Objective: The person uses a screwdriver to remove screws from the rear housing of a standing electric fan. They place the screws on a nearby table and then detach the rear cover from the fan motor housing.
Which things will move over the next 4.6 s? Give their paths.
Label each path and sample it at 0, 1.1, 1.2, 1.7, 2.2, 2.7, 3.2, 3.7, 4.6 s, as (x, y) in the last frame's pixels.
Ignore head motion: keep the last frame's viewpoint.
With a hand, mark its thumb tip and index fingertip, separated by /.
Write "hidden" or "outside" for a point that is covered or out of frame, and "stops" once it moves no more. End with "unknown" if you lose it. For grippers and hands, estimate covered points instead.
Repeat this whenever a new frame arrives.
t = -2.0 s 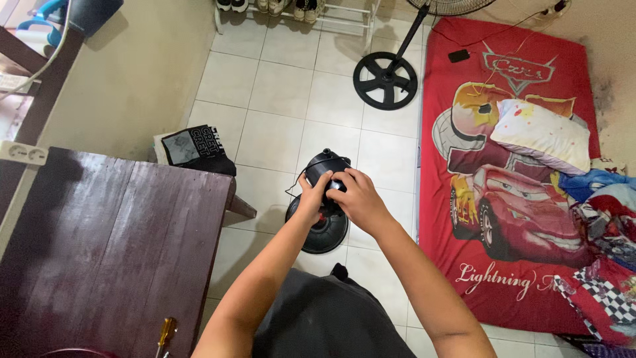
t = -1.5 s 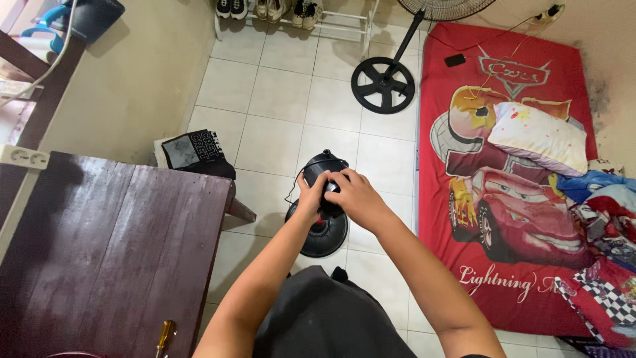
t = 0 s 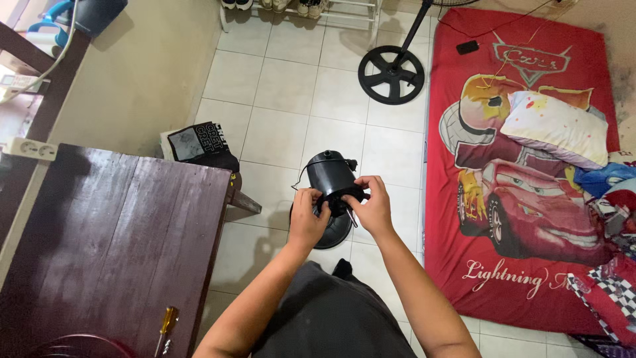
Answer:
left hand: (326, 203)/(319, 194) (329, 201)/(320, 189) (329, 201)/(320, 190) (330, 202)/(321, 190) (333, 200)/(336, 186) (332, 203)/(336, 189) (330, 202)/(335, 190) (330, 206)/(337, 193) (326, 208)/(322, 196)
right hand: (344, 198)/(357, 184) (345, 199)/(359, 190) (345, 199)/(359, 191) (347, 202)/(360, 191) (342, 201)/(353, 185) (342, 203)/(355, 190) (352, 199)/(354, 191) (349, 204)/(354, 194) (347, 212)/(355, 172)

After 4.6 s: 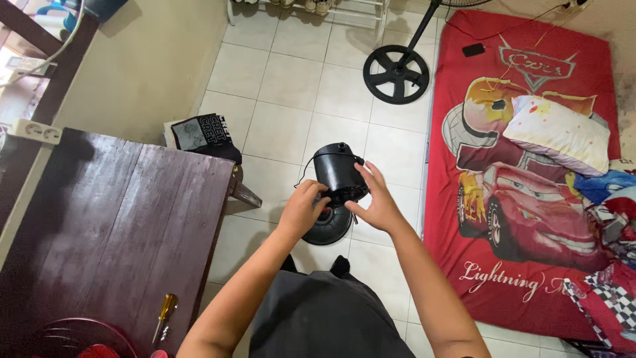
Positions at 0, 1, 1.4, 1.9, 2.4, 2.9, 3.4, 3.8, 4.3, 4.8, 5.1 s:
black fan motor head with neck: (338, 174) (337, 173) (341, 172) (340, 172) (338, 177) (336, 181) (348, 157) (327, 183) (252, 177) (157, 211) (126, 243)
left hand: (327, 200)/(325, 189) (331, 195)/(326, 187) (331, 197)/(324, 175) (336, 204)/(310, 146) (327, 211)/(319, 193) (332, 187)/(337, 182) (333, 198)/(323, 174) (317, 215)/(308, 209) (238, 274)/(193, 283) (149, 255)/(84, 253) (133, 269)/(76, 281)
right hand: (349, 205)/(358, 166) (335, 200)/(355, 162) (336, 201)/(365, 165) (337, 198)/(365, 162) (362, 202)/(361, 197) (338, 205)/(334, 195) (328, 213)/(325, 193) (300, 213)/(304, 191) (280, 245)/(274, 221) (251, 245)/(238, 228) (222, 241)/(204, 228)

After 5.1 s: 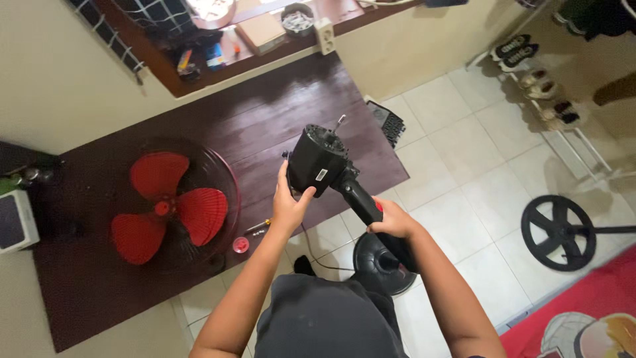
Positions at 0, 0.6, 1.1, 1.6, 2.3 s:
black fan motor head with neck: (324, 167) (293, 151) (291, 144) (286, 141) (288, 147)
left hand: (315, 188)/(284, 159) (300, 169)/(264, 156) (297, 158)/(264, 152) (294, 157)/(258, 153) (294, 161)/(260, 147)
right hand: (371, 231)/(363, 207) (353, 174)/(344, 163) (342, 163)/(334, 148) (337, 156)/(332, 144) (343, 160)/(333, 137)

